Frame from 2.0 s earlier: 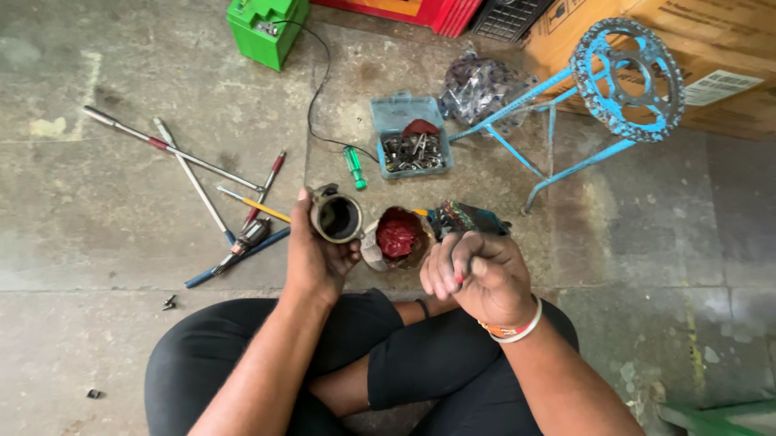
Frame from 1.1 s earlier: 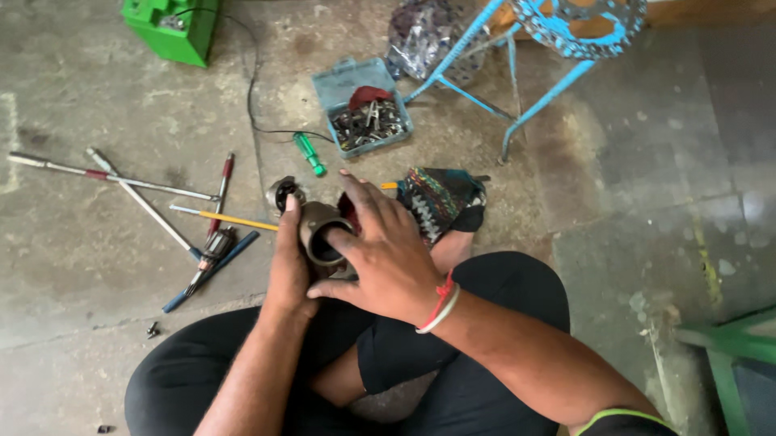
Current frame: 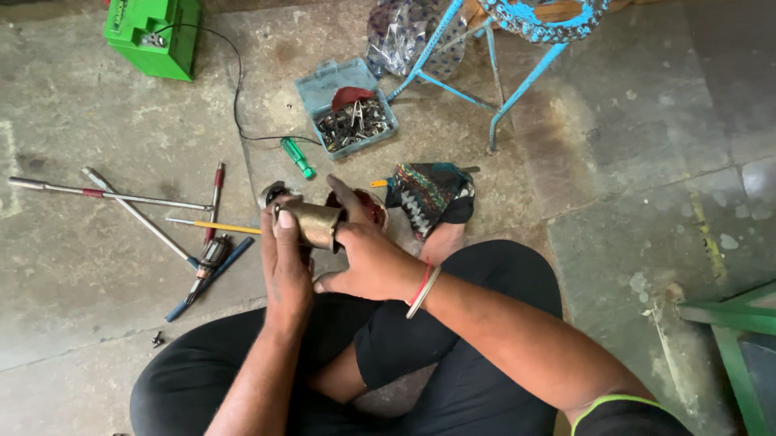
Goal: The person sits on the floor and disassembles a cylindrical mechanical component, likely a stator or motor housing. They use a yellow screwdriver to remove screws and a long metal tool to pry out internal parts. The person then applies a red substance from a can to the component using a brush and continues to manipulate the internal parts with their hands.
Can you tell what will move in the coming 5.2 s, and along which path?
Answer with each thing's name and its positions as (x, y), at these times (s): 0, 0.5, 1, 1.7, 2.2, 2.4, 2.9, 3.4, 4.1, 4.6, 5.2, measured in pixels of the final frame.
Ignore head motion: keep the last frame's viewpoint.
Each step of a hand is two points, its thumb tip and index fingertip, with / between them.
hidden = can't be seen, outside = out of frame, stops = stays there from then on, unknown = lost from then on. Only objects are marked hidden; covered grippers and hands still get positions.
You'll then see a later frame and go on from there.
brass-coloured cylindrical motor housing: (312, 225) (291, 253) (288, 249) (193, 256) (160, 260) (130, 266) (84, 252) (106, 268) (115, 290) stops
round metal motor end cap: (275, 196) (275, 196) (275, 196) (275, 196) (275, 196) (275, 196) (275, 196) (275, 196) (275, 196) (241, 188) (306, 238)
dark patterned knitted rag: (430, 196) (430, 196) (430, 196) (418, 209) (432, 188) (433, 189) (435, 195) (406, 205) (406, 204) (410, 203) (386, 259)
left hand: (283, 214)/(297, 199) (267, 232)/(275, 213) (271, 224)/(289, 213) (162, 221)/(223, 201) (143, 220)/(200, 199) (119, 225)/(176, 204) (70, 230)/(131, 210) (80, 231)/(90, 239) (265, 243)/(253, 183) (264, 214)/(222, 161) (324, 272)/(281, 209)
right hand: (316, 293)/(299, 214) (318, 296)/(311, 245) (308, 295)/(286, 224) (419, 190)/(434, 174) (442, 163)/(454, 157) (440, 165)/(470, 159) (442, 190)/(465, 178) (422, 202)/(446, 182) (412, 204)/(432, 194) (402, 190)/(436, 182) (317, 233)/(308, 213)

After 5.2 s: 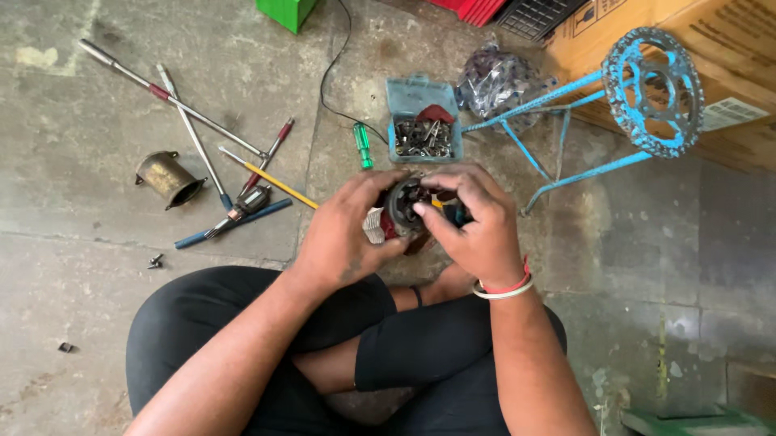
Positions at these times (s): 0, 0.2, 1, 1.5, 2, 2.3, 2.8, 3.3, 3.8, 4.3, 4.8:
round metal motor end cap: (409, 205) (412, 212) (409, 202) (409, 215) (391, 242) (387, 233) (386, 205) (387, 215) (373, 190) (377, 198) (352, 214)
left hand: (404, 242)/(399, 170) (403, 253)/(404, 179) (402, 240)/(400, 172) (400, 250)/(404, 185) (376, 273)/(402, 218) (361, 257)/(397, 207) (375, 241)/(386, 173) (375, 248)/(391, 184) (365, 232)/(362, 156) (360, 235)/(372, 165) (350, 235)/(365, 188)
right hand: (421, 205)/(431, 184) (418, 203)/(434, 182) (446, 209)/(444, 183) (421, 220)/(415, 209) (405, 259)/(404, 240) (432, 224)/(428, 217) (406, 221)/(400, 209) (392, 228)/(396, 210) (391, 235)/(413, 224) (403, 224)/(410, 208) (386, 192)/(368, 212)

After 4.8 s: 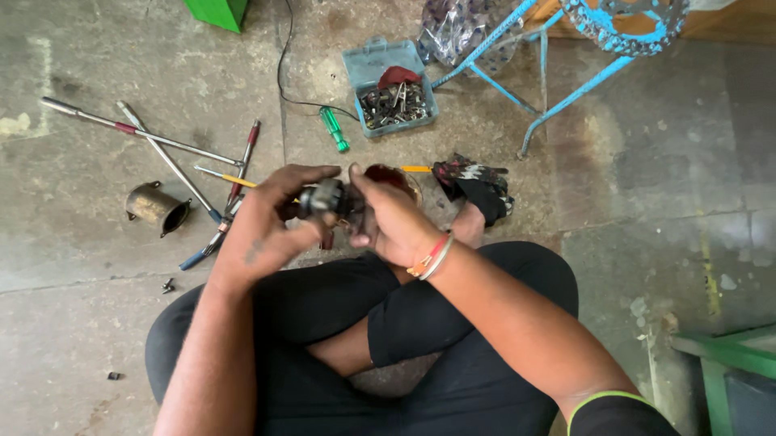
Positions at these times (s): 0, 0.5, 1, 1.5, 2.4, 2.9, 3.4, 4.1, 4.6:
round metal motor end cap: (325, 199) (231, 151) (239, 159) (209, 135) (181, 144) (226, 149) (236, 150) (246, 149) (239, 147)
long yellow screwdriver shaft: (247, 184) (247, 184) (247, 184) (247, 184) (370, 92) (322, 202) (353, 184) (341, 193) (348, 197)
small metal washer: hidden (360, 201) (345, 174) (336, 157) (314, 161) stops
left hand: (323, 220)/(330, 170) (189, 157)/(239, 116) (188, 148)/(261, 107) (146, 127)/(207, 96) (70, 144)/(186, 115) (131, 128)/(234, 124) (150, 134)/(242, 124) (166, 128)/(256, 129) (149, 122)/(250, 126)
right hand: (358, 168)/(346, 192) (361, 169)/(324, 189) (336, 166)/(328, 154) (339, 162)/(338, 150) (368, 110)/(369, 98) (325, 184)/(313, 174) (354, 159)/(342, 157) (330, 169)/(330, 167) (329, 180)/(332, 175)

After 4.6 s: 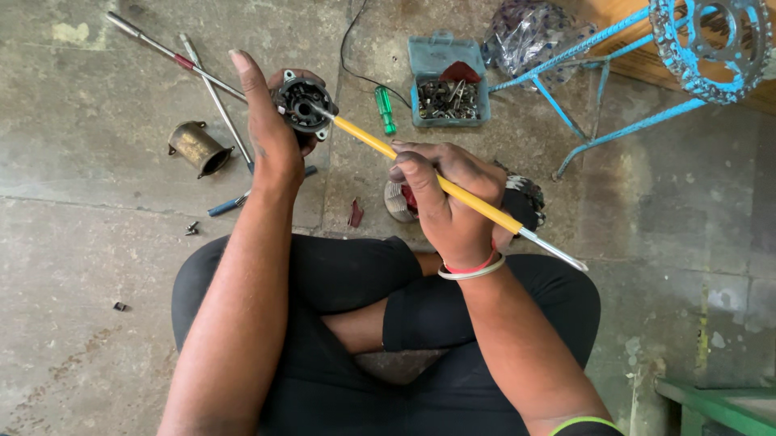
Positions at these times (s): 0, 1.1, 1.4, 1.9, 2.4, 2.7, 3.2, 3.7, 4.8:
round metal motor end cap: (304, 104) (302, 102) (302, 104) (306, 103) (308, 104) (306, 103) (297, 93) (316, 107) (283, 81)
long yellow screwdriver shaft: (427, 173) (391, 189) (392, 192) (413, 178) (409, 184) (393, 192) (443, 163) (490, 125) (350, 192)
left hand: (230, 57)/(316, 86) (234, 60)/(303, 106) (234, 61)/(305, 105) (240, 62)/(310, 87) (244, 60)/(306, 101) (245, 58)/(301, 105) (234, 54)/(310, 80) (287, 79)/(322, 94) (217, 60)/(279, 37)
right hand: (406, 154)/(404, 150) (359, 190)/(369, 163) (363, 187)/(367, 165) (384, 172)/(387, 153) (381, 189)/(375, 163) (368, 196)/(359, 171) (420, 152)/(418, 136) (476, 107)/(466, 93) (338, 198)/(355, 187)

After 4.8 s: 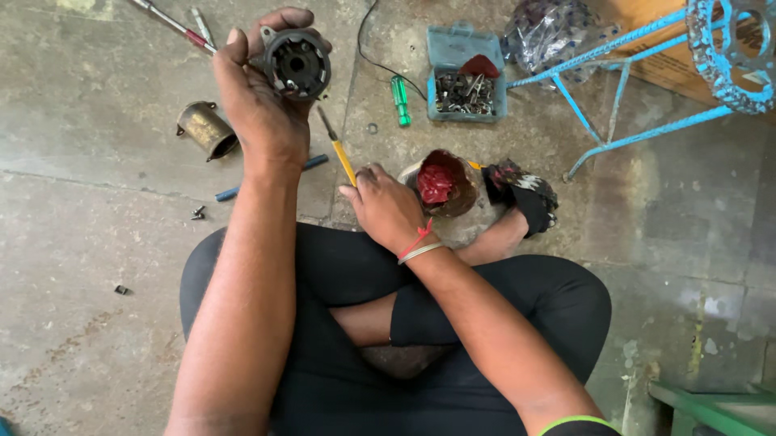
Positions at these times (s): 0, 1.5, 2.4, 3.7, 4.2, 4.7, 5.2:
round metal motor end cap: (297, 64) (370, 95) (351, 92) (203, 64) (215, 66) (257, 51) (307, 41)
long yellow screwdriver shaft: (356, 184) (434, 136) (349, 153) (272, 94) (278, 96) (305, 105) (343, 121)
green screwdriver handle: (400, 101) (400, 101) (400, 101) (445, 89) (446, 82) (444, 150) (440, 226)
left hand: (229, 38)/(296, 18) (354, 64)/(373, 57) (333, 51)/(354, 60) (125, 76)/(184, 35) (147, 78)/(213, 50) (185, 43)/(253, 26) (197, 35)/(301, 11)
right hand: (343, 189)/(361, 179) (403, 135)/(396, 120) (388, 164)/(390, 145) (452, 91)/(459, 70) (444, 91)/(467, 62) (441, 149)/(430, 141) (439, 222)/(420, 192)

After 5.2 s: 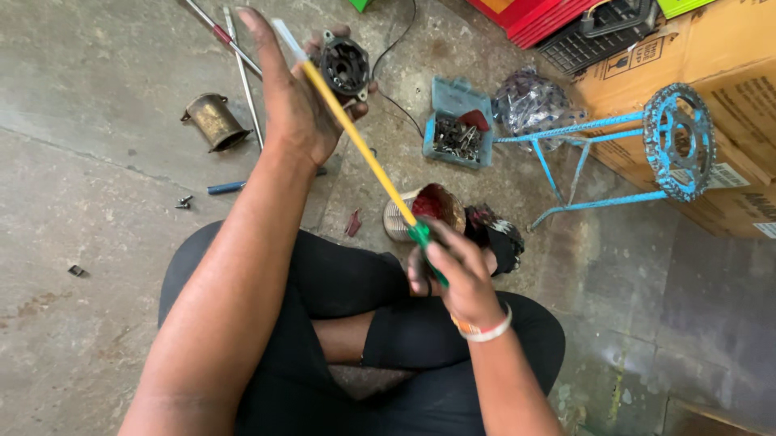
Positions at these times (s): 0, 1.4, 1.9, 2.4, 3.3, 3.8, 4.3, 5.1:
round metal motor end cap: (343, 67) (298, 72) (304, 73) (297, 76) (317, 89) (321, 91) (320, 90) (326, 94)
long yellow screwdriver shaft: (358, 143) (354, 206) (353, 215) (350, 214) (337, 231) (352, 234) (356, 231) (363, 234)
green screwdriver handle: (432, 253) (408, 321) (410, 342) (414, 340) (380, 369) (406, 370) (413, 359) (418, 362)
left hand: (246, 38)/(342, 40) (256, 35)/(291, 37) (272, 46)/(301, 48) (260, 55)/(293, 52) (264, 58)/(318, 70) (268, 60)/(321, 70) (272, 62)/(322, 71) (277, 66)/(325, 74)
right hand: (431, 249)/(415, 220) (398, 319)/(396, 281) (416, 316)/(376, 297) (407, 312)/(377, 293) (349, 315)/(336, 305) (368, 307)/(346, 300) (365, 296)/(356, 297) (374, 294)/(359, 298)

